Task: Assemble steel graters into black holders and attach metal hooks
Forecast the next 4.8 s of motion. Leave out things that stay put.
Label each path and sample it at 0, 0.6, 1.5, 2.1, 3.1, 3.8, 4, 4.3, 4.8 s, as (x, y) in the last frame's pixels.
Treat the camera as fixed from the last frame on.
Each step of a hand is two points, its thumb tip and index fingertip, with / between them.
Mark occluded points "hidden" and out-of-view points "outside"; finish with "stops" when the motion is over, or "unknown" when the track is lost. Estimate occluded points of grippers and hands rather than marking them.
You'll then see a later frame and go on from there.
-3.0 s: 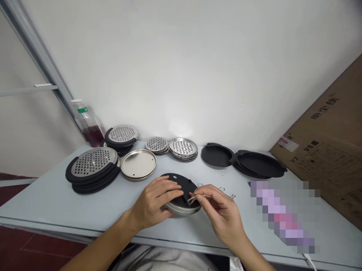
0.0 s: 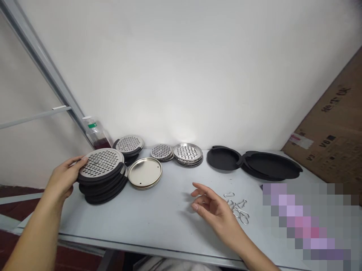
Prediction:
plain round steel tray: (145, 172) (145, 172) (146, 168) (186, 197) (182, 207) stops
small perforated steel disc: (162, 151) (162, 151) (162, 151) (162, 151) (162, 151) (162, 152) (163, 151) (163, 152) (172, 168)
left hand: (92, 153)/(89, 157) (99, 156)/(93, 153) (154, 173)/(153, 177) (201, 210)/(202, 224) (162, 166)/(165, 166) (161, 158)/(161, 155) (161, 159)/(162, 157) (161, 159)/(162, 157) (173, 180)/(174, 179)
right hand: (196, 203)/(193, 185) (194, 202)/(190, 190) (195, 203)/(190, 191) (206, 188)/(205, 184) (205, 197)/(199, 190) (202, 201)/(195, 192) (201, 201)/(195, 192) (202, 200)/(195, 191) (210, 195)/(201, 184)

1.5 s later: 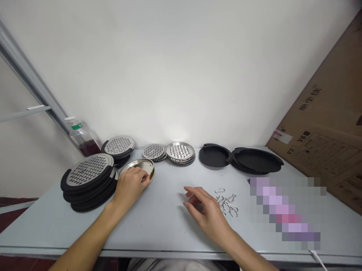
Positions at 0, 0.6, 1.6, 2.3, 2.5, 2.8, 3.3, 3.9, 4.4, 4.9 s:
plain round steel tray: (137, 170) (179, 197) (175, 207) (175, 207) (175, 207) (175, 207) (175, 207) (175, 207) (176, 208) (174, 204)
small perforated steel disc: (154, 151) (154, 151) (154, 151) (155, 153) (155, 151) (155, 152) (164, 169) (172, 194) (173, 199) (172, 205)
left hand: (146, 175)/(146, 178) (194, 208)/(195, 222) (154, 167)/(157, 167) (154, 159)/(154, 156) (154, 159)/(154, 157) (153, 160)/(154, 158) (166, 181)/(167, 179) (169, 215)/(172, 198) (173, 216)/(171, 180) (170, 220)/(171, 185)
right hand: (188, 202)/(183, 190) (198, 186)/(197, 182) (198, 195)/(192, 188) (195, 199)/(188, 191) (194, 199)/(188, 191) (195, 198)/(188, 190) (203, 193)/(194, 182) (194, 198)/(191, 183) (184, 237)/(187, 181) (183, 240)/(185, 181)

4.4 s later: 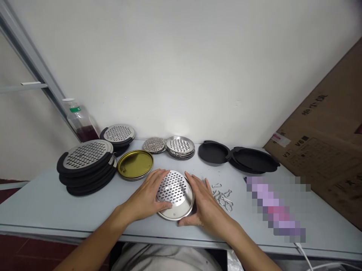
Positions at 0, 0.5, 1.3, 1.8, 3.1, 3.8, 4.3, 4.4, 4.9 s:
left hand: (170, 206)/(170, 172) (166, 209)/(170, 177) (164, 208)/(170, 174) (162, 205)/(171, 176) (161, 205)/(171, 178) unknown
right hand: (180, 226)/(187, 174) (179, 228)/(184, 174) (179, 222)/(184, 175) (179, 221)/(182, 176) (178, 221)/(182, 177) (178, 221)/(182, 181) stops

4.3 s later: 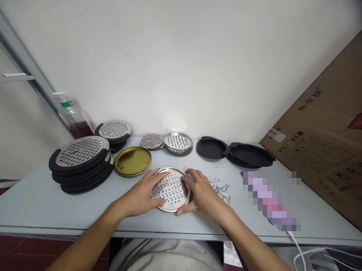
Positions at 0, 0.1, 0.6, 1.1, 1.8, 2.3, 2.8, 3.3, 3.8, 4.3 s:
slotted steel grater lid: (178, 141) (178, 141) (178, 141) (178, 141) (179, 140) (182, 128) (187, 185) (177, 188) stops
left hand: (161, 201)/(168, 173) (162, 201)/(168, 173) (161, 202)/(168, 173) (164, 202)/(168, 173) (166, 207)/(169, 173) (163, 219)/(166, 169) (162, 213)/(157, 166) (161, 212)/(159, 167) (161, 211)/(163, 173) (166, 212)/(166, 176)
right hand: (177, 220)/(180, 179) (178, 219)/(180, 180) (176, 217)/(179, 179) (181, 188)/(184, 168) (181, 149)/(178, 151) (195, 138)/(191, 138) (206, 175)/(206, 179) (193, 174)/(190, 179) (194, 182)/(191, 177) (184, 217)/(185, 179)

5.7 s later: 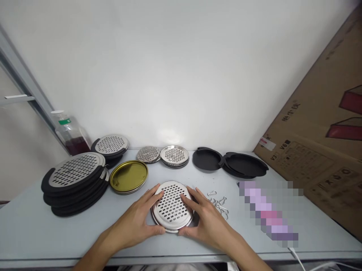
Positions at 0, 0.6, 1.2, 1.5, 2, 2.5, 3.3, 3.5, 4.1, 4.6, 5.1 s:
plain round steel tray: (173, 209) (173, 209) (173, 209) (173, 209) (173, 209) (173, 209) (173, 209) (173, 209) (187, 205) (200, 195) (195, 201)
slotted steel grater lid: (173, 205) (172, 204) (172, 204) (174, 205) (175, 209) (175, 209) (175, 209) (175, 209) (187, 202) (200, 191) (195, 197)
round black plastic holder: (208, 159) (208, 159) (208, 159) (208, 159) (209, 158) (210, 156) (159, 203) (157, 202) (159, 207) (161, 213) (167, 205)
left hand: (160, 229)/(163, 192) (159, 229)/(163, 192) (159, 229)/(163, 193) (169, 205)/(170, 191) (198, 167)/(199, 167) (200, 157)/(198, 160) (161, 222)/(171, 217) (164, 223)/(174, 218) (162, 181)/(166, 177) (144, 195)/(148, 191) (157, 193)/(155, 184)
right hand: (180, 236)/(180, 195) (182, 233)/(181, 194) (181, 239)/(181, 193) (180, 242)/(180, 193) (180, 241)/(178, 191) (180, 241)/(179, 194) (190, 236)/(190, 194) (192, 231)/(192, 193) (195, 190)/(197, 177) (212, 179)/(213, 173) (209, 184)/(208, 178)

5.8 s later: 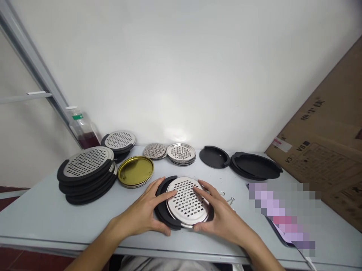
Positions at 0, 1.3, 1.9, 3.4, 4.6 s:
plain round steel tray: (187, 203) (180, 205) (180, 205) (182, 195) (181, 205)
slotted steel grater lid: (187, 200) (181, 200) (180, 200) (181, 189) hidden
round black plastic holder: (174, 202) (176, 203) (175, 203) (178, 195) (178, 198)
left hand: (167, 237)/(175, 193) (169, 233)/(170, 194) (169, 233)/(168, 193) (160, 189)/(160, 178) (162, 180)/(169, 176)
right hand: (195, 230)/(194, 188) (193, 224)/(193, 187) (192, 222)/(192, 188) (199, 205)/(193, 189) (191, 210)/(203, 217)

